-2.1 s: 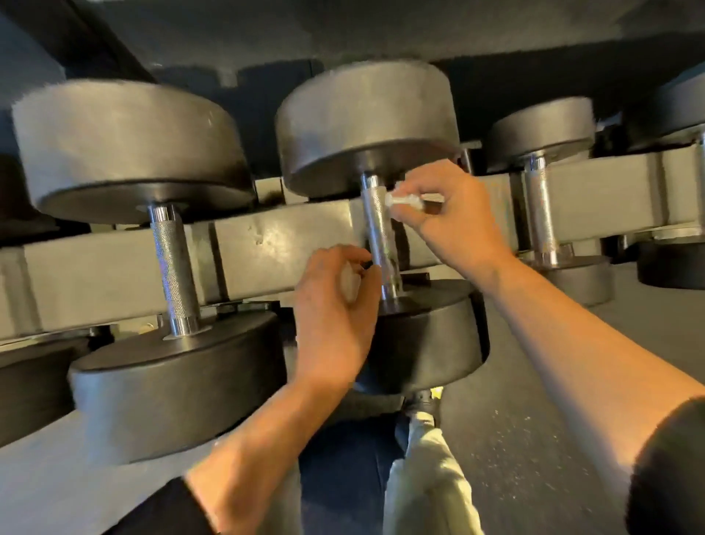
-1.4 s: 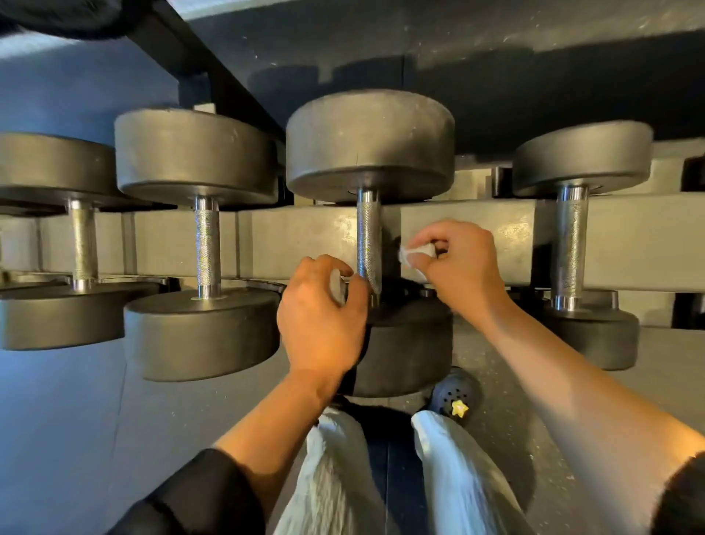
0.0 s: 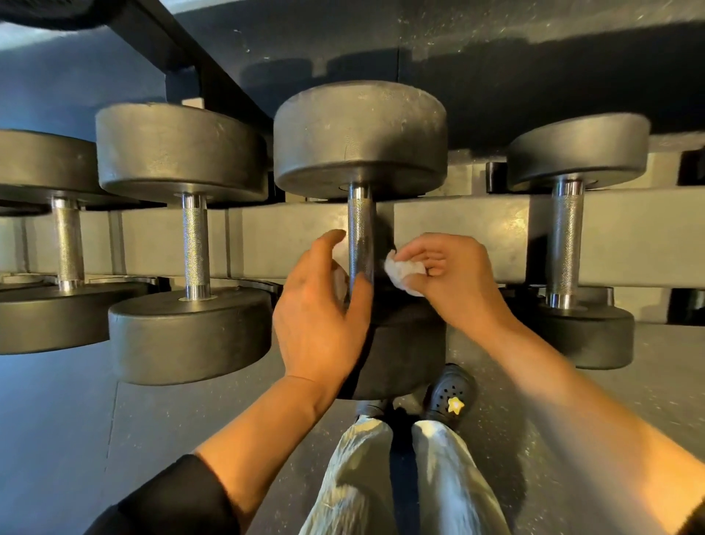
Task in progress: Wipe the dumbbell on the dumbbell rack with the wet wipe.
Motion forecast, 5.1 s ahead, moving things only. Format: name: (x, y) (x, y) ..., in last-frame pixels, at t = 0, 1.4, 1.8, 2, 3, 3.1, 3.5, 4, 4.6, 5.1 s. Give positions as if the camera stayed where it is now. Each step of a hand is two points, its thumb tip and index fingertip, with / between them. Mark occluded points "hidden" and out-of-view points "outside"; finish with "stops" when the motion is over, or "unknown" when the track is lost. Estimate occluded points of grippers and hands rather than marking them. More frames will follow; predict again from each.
crumpled white wet wipe: (404, 272) (537, 288) (561, 211) (546, 216) (581, 210) (583, 216) (608, 292) (598, 206) (583, 275) (582, 271)
crumpled white wet wipe: (339, 282) (510, 318) (514, 324) (513, 325) (509, 315) (518, 310) (568, 289) (560, 285) stops
left hand: (367, 270)/(345, 230) (557, 331)/(513, 263) (555, 333)/(514, 268) (556, 332)/(514, 267) (550, 317)/(513, 264) (556, 304)/(518, 259) (592, 273)/(554, 239) (584, 275)/(539, 244) (574, 278)/(540, 251) (585, 276)/(547, 251)
right hand: (402, 275)/(393, 263) (563, 295)/(526, 276) (586, 208)/(570, 190) (576, 241)/(554, 224) (584, 220)/(572, 205) (591, 233)/(579, 224) (591, 289)/(577, 284) (598, 212)/(596, 191) (587, 280)/(578, 263) (586, 274)/(572, 261)

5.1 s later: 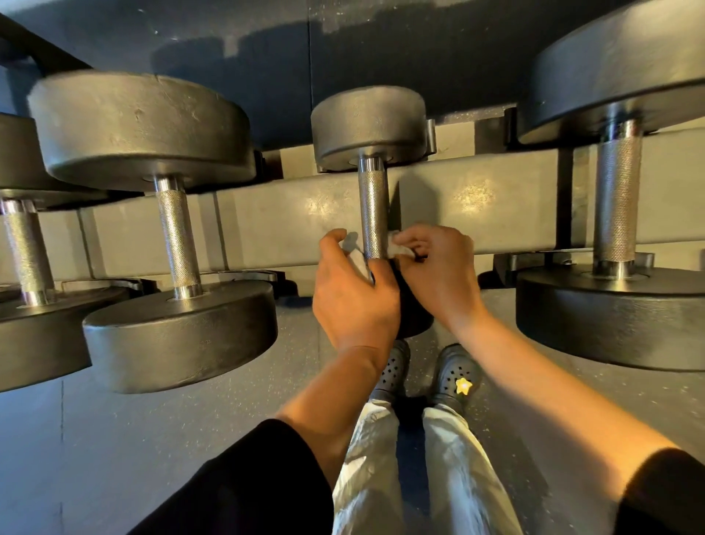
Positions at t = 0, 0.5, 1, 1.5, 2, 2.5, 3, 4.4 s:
crumpled white wet wipe: (398, 246) (394, 204) (513, 197) (584, 139) (594, 197) (640, 176) (626, 244) (669, 138)
crumpled white wet wipe: (359, 263) (357, 256) (390, 264) (547, 274) (554, 285) (556, 288) (549, 293) (637, 239)
left hand: (377, 253)/(348, 231) (371, 254)/(345, 234) (405, 248)/(380, 217) (577, 260)/(552, 220) (579, 267)/(554, 235) (579, 274)/(555, 237) (577, 273)/(538, 228) (670, 221)/(624, 182)
right hand: (401, 249)/(388, 237) (393, 208)/(387, 198) (507, 203)/(505, 183) (623, 157)/(594, 134) (638, 220)/(598, 209) (684, 185)/(642, 156) (643, 253)/(621, 236) (680, 134)/(662, 121)

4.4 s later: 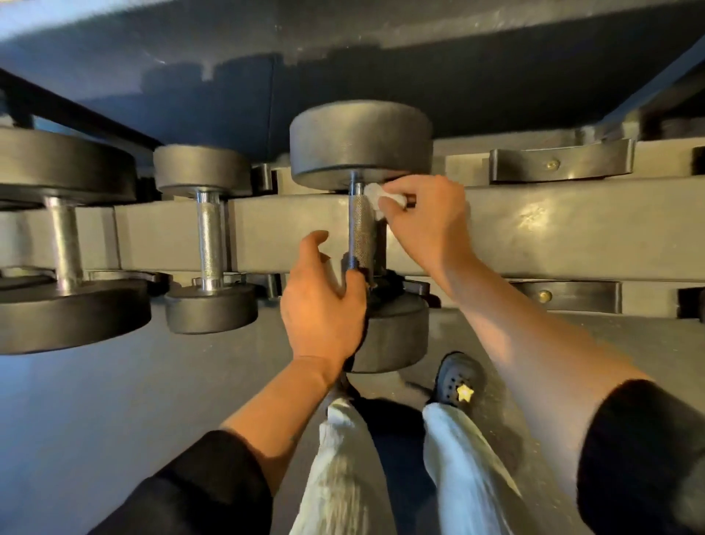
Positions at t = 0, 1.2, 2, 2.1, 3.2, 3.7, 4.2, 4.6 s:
crumpled white wet wipe: (382, 199) (377, 261) (504, 271) (607, 284) hidden outside outside outside
crumpled white wet wipe: (332, 272) (332, 274) (352, 281) (401, 282) outside outside outside outside
left hand: (353, 262)/(328, 231) (350, 266)/(330, 244) (374, 276)/(350, 224) (437, 276)/(403, 205) outside outside outside outside
right hand: (384, 197)/(381, 186) (379, 265)/(374, 258) (495, 274)/(496, 253) (578, 289)/(597, 269) unknown

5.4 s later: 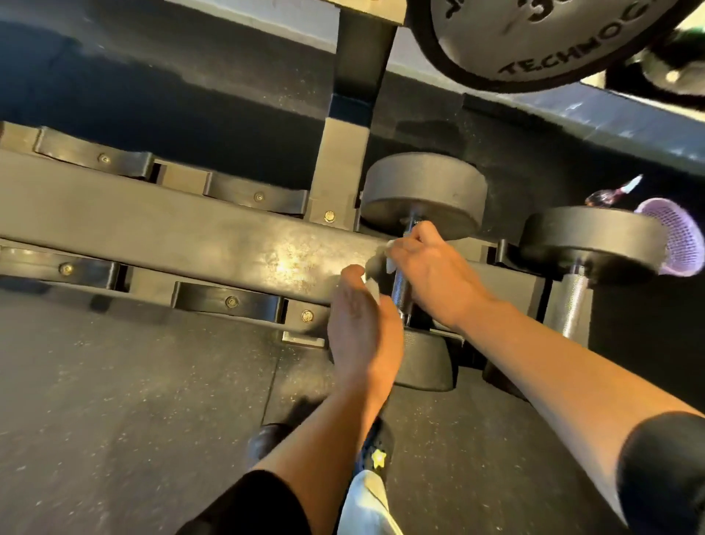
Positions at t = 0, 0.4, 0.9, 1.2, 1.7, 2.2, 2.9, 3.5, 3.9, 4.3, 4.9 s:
crumpled white wet wipe: (391, 257) (399, 310) (400, 260) (402, 317) (419, 252) (419, 297) (420, 285) (419, 287) (428, 296) (525, 287) (549, 282)
crumpled white wet wipe: (372, 289) (361, 291) (360, 289) (360, 292) (357, 294) (363, 291) (392, 294) (396, 294) (391, 292) (516, 310) (537, 329)
left hand: (366, 283)/(376, 277) (368, 290)/(352, 269) (367, 294)/(365, 279) (362, 294)/(362, 277) (365, 292)/(368, 277) (372, 290)/(373, 271) (397, 295)/(402, 280) (409, 294)/(402, 278) (400, 293)/(398, 275) (532, 309)/(534, 293) (551, 322)/(535, 314)
right hand: (409, 261)/(400, 258) (411, 311)/(381, 310) (421, 277)/(401, 259) (427, 324)/(399, 314) (421, 261)/(417, 252) (428, 308)/(422, 294) (418, 290)/(418, 278) (411, 301)/(417, 286) (422, 307)/(428, 298) (522, 293)/(522, 274) (567, 302)/(550, 287)

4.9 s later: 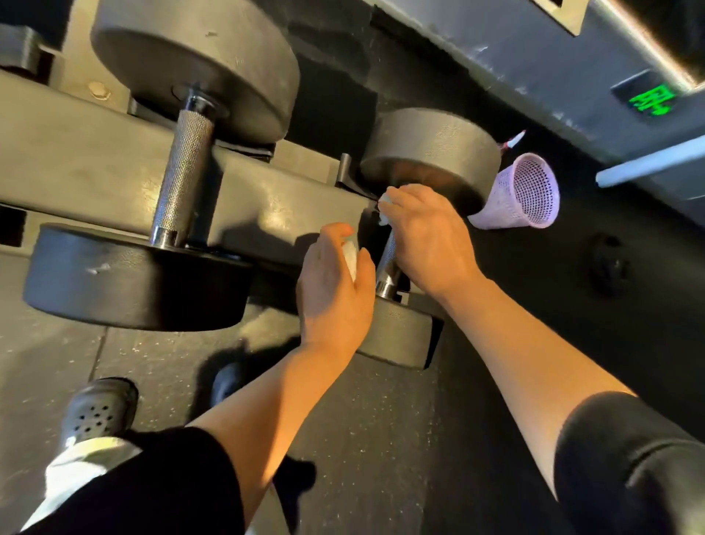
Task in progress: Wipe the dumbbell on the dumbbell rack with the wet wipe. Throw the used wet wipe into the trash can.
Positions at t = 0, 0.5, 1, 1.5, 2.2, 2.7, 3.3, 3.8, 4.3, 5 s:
crumpled white wet wipe: (384, 207) (375, 242) (400, 224) (388, 243) (431, 226) (409, 277) (424, 229) (405, 286) (405, 283) outside
crumpled white wet wipe: (350, 257) (346, 260) (345, 260) (344, 257) (383, 249) (381, 253) (386, 255) (386, 257) (381, 254) outside
left hand: (363, 248)/(352, 239) (356, 252)/(344, 233) (355, 255)/(353, 243) (354, 255)/(351, 240) (397, 247)/(397, 228) (394, 256)/(396, 238) (402, 258)/(400, 240) (401, 258)/(400, 243) (393, 256)/(394, 242) outside
right hand: (399, 230)/(387, 214) (399, 264)/(374, 247) (428, 241)/(409, 214) (410, 268)/(390, 259) (422, 227)/(423, 211) (399, 282)/(402, 262) (417, 230)/(424, 216) (398, 300)/(411, 282) (392, 294)/(405, 276) outside

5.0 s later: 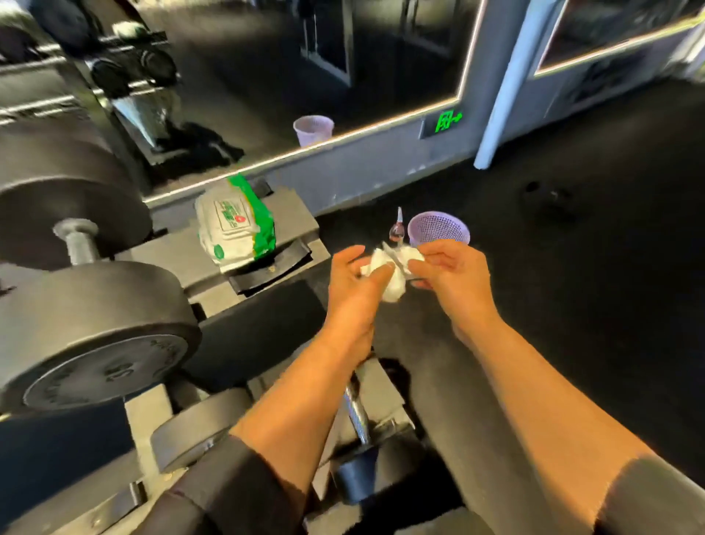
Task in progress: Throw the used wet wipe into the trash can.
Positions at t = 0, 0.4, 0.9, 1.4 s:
crumpled white wet wipe: (405, 260) (498, 146) (599, 108) (518, 137)
crumpled white wet wipe: (383, 276) (489, 161) (595, 113) (515, 139)
left hand: (388, 269)/(370, 250) (491, 147)/(484, 150) (613, 105)/(573, 104) (512, 140)/(507, 137)
right hand: (410, 265)/(412, 252) (501, 158)/(507, 130) (601, 121)/(597, 99) (520, 131)/(516, 132)

